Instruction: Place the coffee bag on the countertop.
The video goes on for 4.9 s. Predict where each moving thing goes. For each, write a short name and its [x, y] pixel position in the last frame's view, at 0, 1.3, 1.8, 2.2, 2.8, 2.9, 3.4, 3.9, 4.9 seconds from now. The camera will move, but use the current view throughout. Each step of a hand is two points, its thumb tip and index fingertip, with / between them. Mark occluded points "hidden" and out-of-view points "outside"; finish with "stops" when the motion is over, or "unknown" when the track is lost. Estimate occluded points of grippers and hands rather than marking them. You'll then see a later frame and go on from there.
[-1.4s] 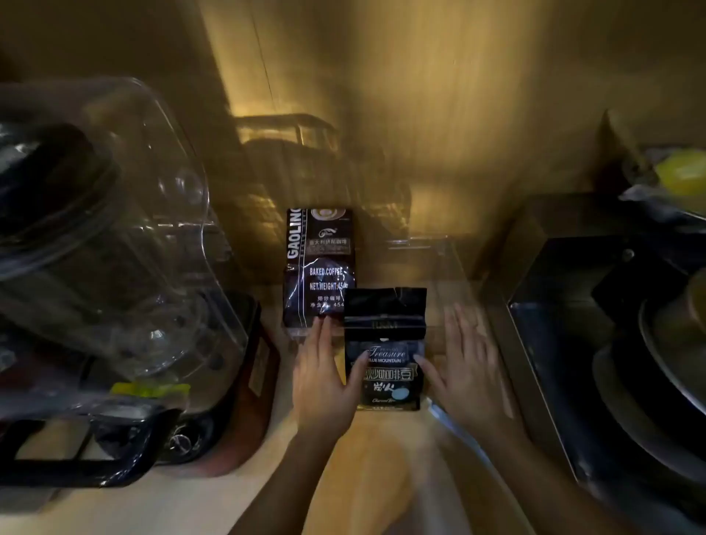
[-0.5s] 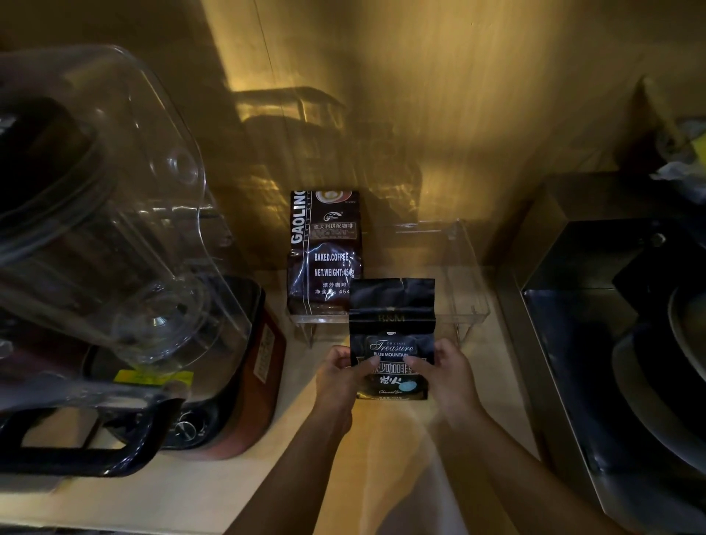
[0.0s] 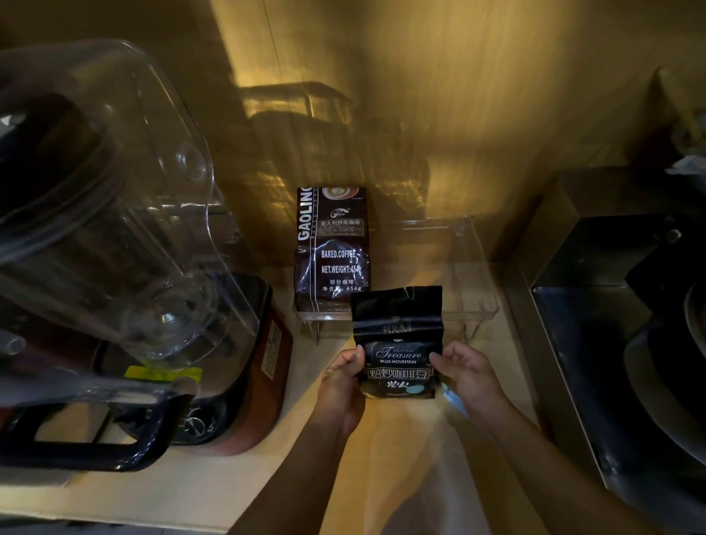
black coffee bag: [397, 345] [401, 362] [404, 360] [402, 369] [403, 376] stops
left hand: [365, 351]/[371, 355] [369, 371]/[377, 347] [369, 358]/[377, 358] [371, 401]/[385, 354] [400, 380]/[398, 359] [399, 376]/[398, 360] [395, 366]/[393, 350] [383, 351]/[391, 350] [368, 348]/[352, 350]
right hand: [430, 357]/[443, 365] [431, 374]/[422, 355] [432, 355]/[422, 348] [429, 393]/[414, 358] [403, 380]/[410, 355] [403, 377]/[411, 355] [401, 364]/[409, 349] [419, 353]/[418, 359] [441, 346]/[462, 346]

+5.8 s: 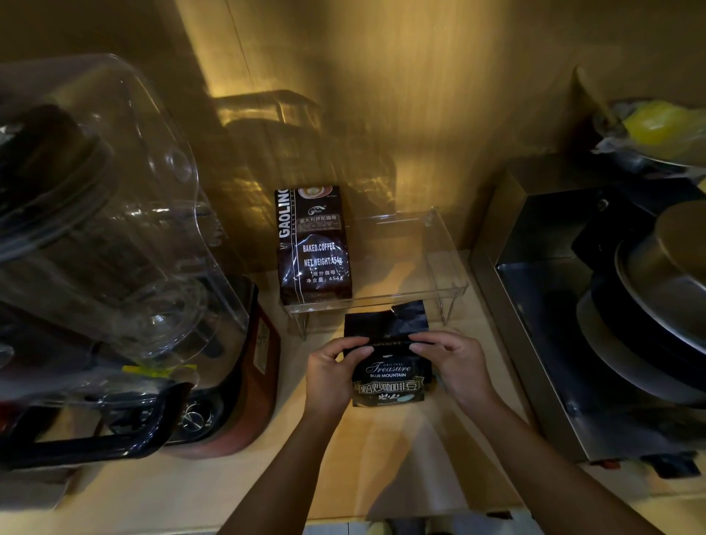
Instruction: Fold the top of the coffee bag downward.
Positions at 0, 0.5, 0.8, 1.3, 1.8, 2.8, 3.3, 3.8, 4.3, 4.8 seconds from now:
black coffee bag: [387, 364] [395, 375] [404, 378] [409, 374] [413, 374] [395, 372] [389, 374] [382, 379] [379, 381] [386, 379]
left hand: [369, 349]/[371, 338] [373, 347]/[379, 346] [400, 345]/[403, 345] [401, 341]/[404, 344] [408, 345]/[411, 348] [377, 337]/[377, 339] [372, 339]/[375, 340] [368, 341]/[356, 351] [361, 350]/[349, 361] [370, 346]/[366, 352]
right hand: [410, 348]/[409, 336] [410, 348]/[413, 340] [409, 349]/[412, 346] [423, 347]/[420, 346] [423, 344]/[422, 344] [411, 332]/[407, 336] [401, 338]/[401, 343] [386, 340]/[383, 345] [379, 340]/[385, 346] [397, 341]/[398, 343]

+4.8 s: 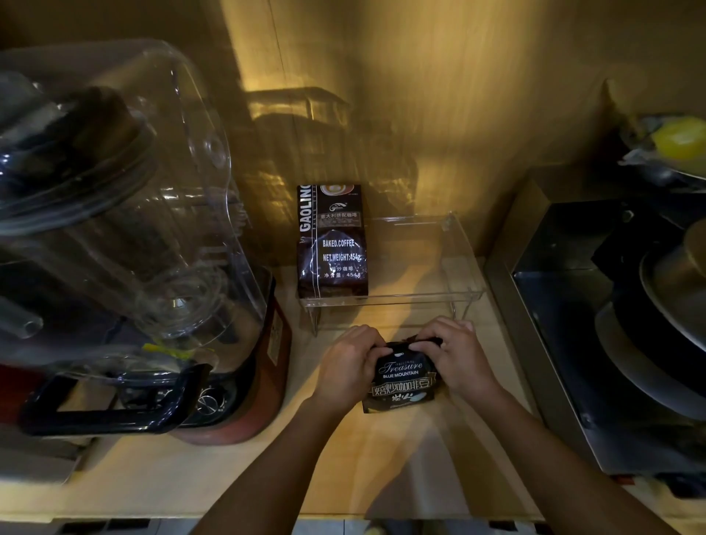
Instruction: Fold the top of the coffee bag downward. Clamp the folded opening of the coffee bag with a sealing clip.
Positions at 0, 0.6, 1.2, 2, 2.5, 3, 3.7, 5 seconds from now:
black coffee bag: [399, 377] [407, 376] [421, 379] [417, 381] [419, 377] [421, 382] stops
light blue sealing clip: hidden [476, 396] [476, 396] [469, 391] [471, 365] [465, 365] [467, 367] [458, 350]
left hand: [385, 343]/[380, 348] [393, 338]/[385, 344] [425, 345]/[425, 343] [409, 367]/[426, 363] [410, 353]/[427, 337] [437, 340]/[434, 342] [426, 345]/[429, 353] [415, 340]/[420, 343]
right hand: [411, 341]/[412, 342] [432, 337]/[438, 344] [437, 344]/[429, 341] [468, 394]/[472, 381] [481, 381]/[483, 381] [475, 380]/[471, 365] [476, 372]/[473, 371] [464, 359]/[461, 340]

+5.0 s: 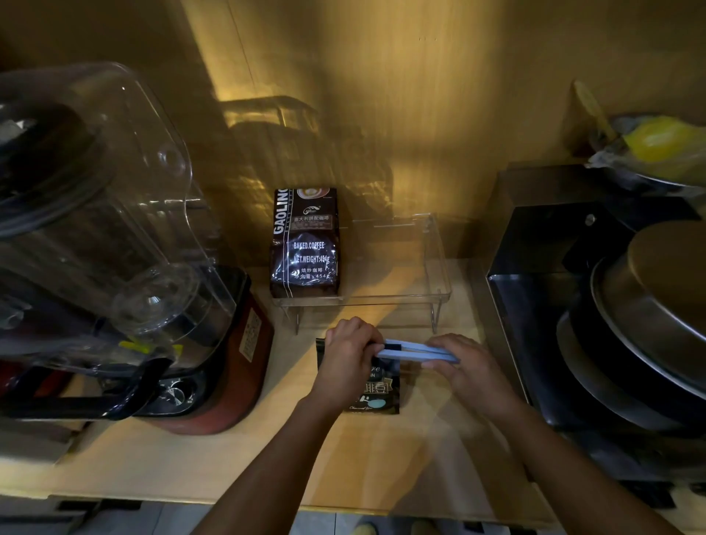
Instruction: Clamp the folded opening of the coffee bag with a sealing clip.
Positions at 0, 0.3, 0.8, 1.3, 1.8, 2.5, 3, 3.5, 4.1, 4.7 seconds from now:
light blue sealing clip: [416, 352] [405, 352] [409, 351] [386, 351] [382, 351] [368, 353] [364, 354] stops
left hand: [376, 341]/[380, 344] [376, 342]/[382, 345] [370, 350]/[378, 346] [371, 351]/[380, 349] [368, 353]/[378, 349] [376, 347]/[380, 348] [358, 344]/[355, 343] [361, 353]/[358, 335] [360, 352]/[358, 339] [353, 357]/[355, 349]
right hand: [424, 361]/[423, 343] [413, 355]/[414, 347] [422, 359]/[419, 348] [399, 356]/[399, 348] [404, 360]/[404, 350] [388, 358]/[388, 343] [389, 360]/[391, 344] [390, 360]/[391, 343] [375, 356]/[375, 349] [375, 359]/[372, 348]

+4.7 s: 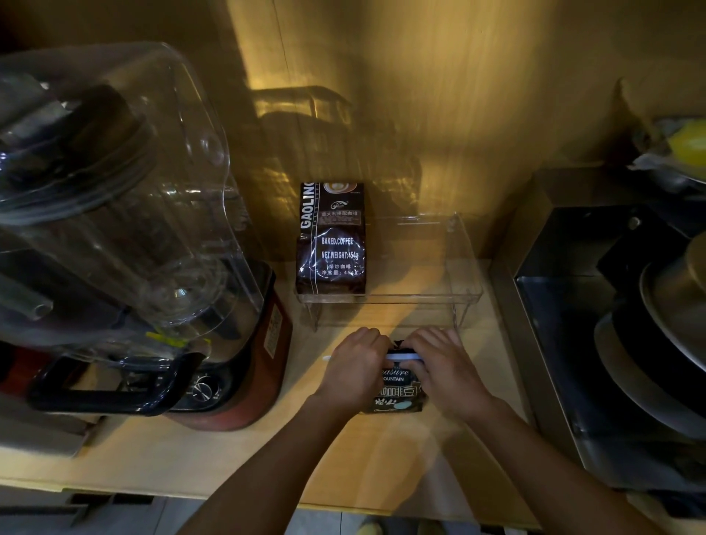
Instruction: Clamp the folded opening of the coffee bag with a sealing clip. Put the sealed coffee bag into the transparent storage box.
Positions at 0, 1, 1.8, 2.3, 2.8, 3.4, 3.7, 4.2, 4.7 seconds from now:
black coffee bag: [395, 383] [381, 385] [373, 388] [374, 387] [379, 387] [393, 386] [396, 381] [428, 270] [428, 234]
light blue sealing clip: [393, 356] [378, 360] [375, 360] [381, 361] [383, 361] [393, 366] [395, 359] [430, 231] [425, 202]
left hand: [383, 356]/[384, 348] [371, 357]/[363, 345] [356, 361]/[351, 352] [354, 361]/[350, 361] [361, 371]/[358, 353] [383, 425]/[374, 369] [394, 419]/[377, 370] [405, 314]/[388, 262] [410, 265]/[394, 233]
right hand: [405, 359]/[402, 347] [392, 366]/[395, 359] [375, 366]/[380, 354] [377, 366]/[381, 357] [379, 373]/[383, 347] [400, 432]/[405, 377] [403, 421]/[408, 370] [433, 318]/[442, 262] [434, 273]/[438, 236]

